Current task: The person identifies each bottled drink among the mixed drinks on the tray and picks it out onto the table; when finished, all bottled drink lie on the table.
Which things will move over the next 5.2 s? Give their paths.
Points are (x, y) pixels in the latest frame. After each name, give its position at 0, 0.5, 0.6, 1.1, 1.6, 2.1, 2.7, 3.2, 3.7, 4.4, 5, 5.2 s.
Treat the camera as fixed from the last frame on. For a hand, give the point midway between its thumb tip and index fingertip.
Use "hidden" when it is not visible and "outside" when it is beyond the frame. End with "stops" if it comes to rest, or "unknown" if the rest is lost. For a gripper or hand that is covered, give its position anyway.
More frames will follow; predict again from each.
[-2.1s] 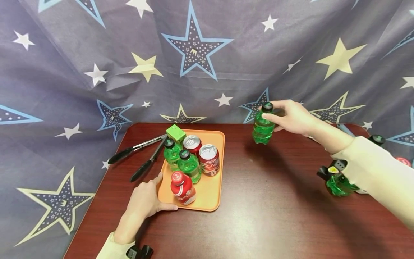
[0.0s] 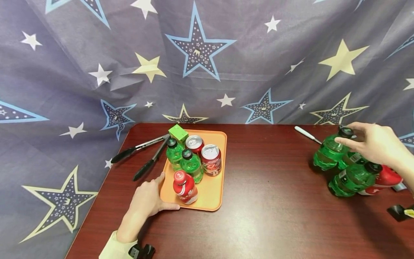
green soda bottle with black cap: (331, 151) (335, 155) (336, 155) (337, 157) (338, 158) (340, 156) stops
right hand: (335, 134) (338, 139) (339, 139) (343, 142) (343, 145) (331, 113) (281, 87) (239, 101) (206, 138) (188, 168) (178, 179) (175, 181)

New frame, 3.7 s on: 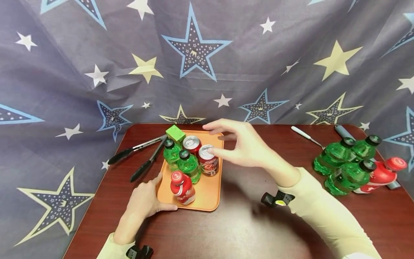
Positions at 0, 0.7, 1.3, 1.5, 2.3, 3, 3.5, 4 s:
small red cola bottle: (183, 189) (183, 189) (183, 189) (181, 187) (180, 189) (187, 188) (214, 165) (254, 143)
right hand: (203, 139) (185, 169) (175, 179) (172, 182) (171, 188) (178, 189) (206, 168) (245, 141)

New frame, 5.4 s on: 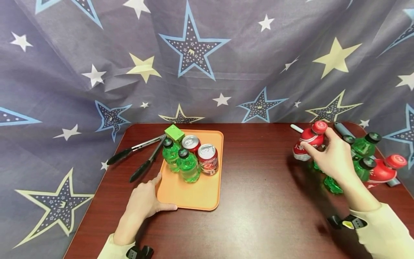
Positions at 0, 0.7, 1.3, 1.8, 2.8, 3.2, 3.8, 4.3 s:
small red cola bottle: (309, 141) (308, 149) (308, 152) stops
right hand: (304, 140) (304, 146) (302, 150) (305, 141) (281, 119) (245, 115) (199, 132) (181, 149)

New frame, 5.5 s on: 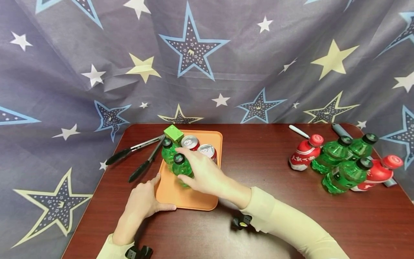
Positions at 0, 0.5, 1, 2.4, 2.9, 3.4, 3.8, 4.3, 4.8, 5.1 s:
green soda bottle with black cap: (182, 170) (182, 171) (181, 173) (222, 149) (254, 142) (279, 144) (293, 149) (310, 156) (319, 164) (320, 168)
right hand: (173, 163) (171, 168) (172, 171) (213, 144) (246, 138) (273, 139) (288, 145) (307, 153) (315, 159) (316, 161)

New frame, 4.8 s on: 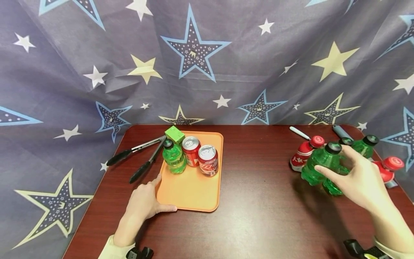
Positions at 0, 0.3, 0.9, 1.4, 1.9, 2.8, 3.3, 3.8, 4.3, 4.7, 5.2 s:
green soda bottle with black cap: (321, 165) (322, 170) (320, 173) stops
right hand: (317, 160) (317, 163) (318, 166) (318, 167) (317, 169) (314, 138) (272, 123) (224, 123) (186, 133) (170, 144) (164, 149)

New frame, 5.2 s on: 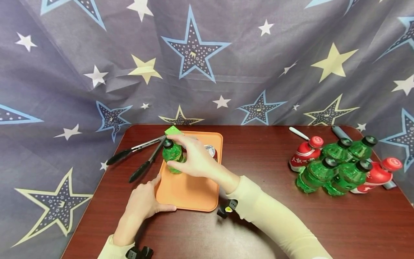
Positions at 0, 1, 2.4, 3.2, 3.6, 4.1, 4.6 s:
green soda bottle with black cap: (173, 155) (167, 162) (175, 152) (230, 123) (250, 121) (263, 125) (270, 131)
right hand: (164, 149) (159, 158) (164, 149) (219, 118) (241, 114) (254, 119) (262, 126)

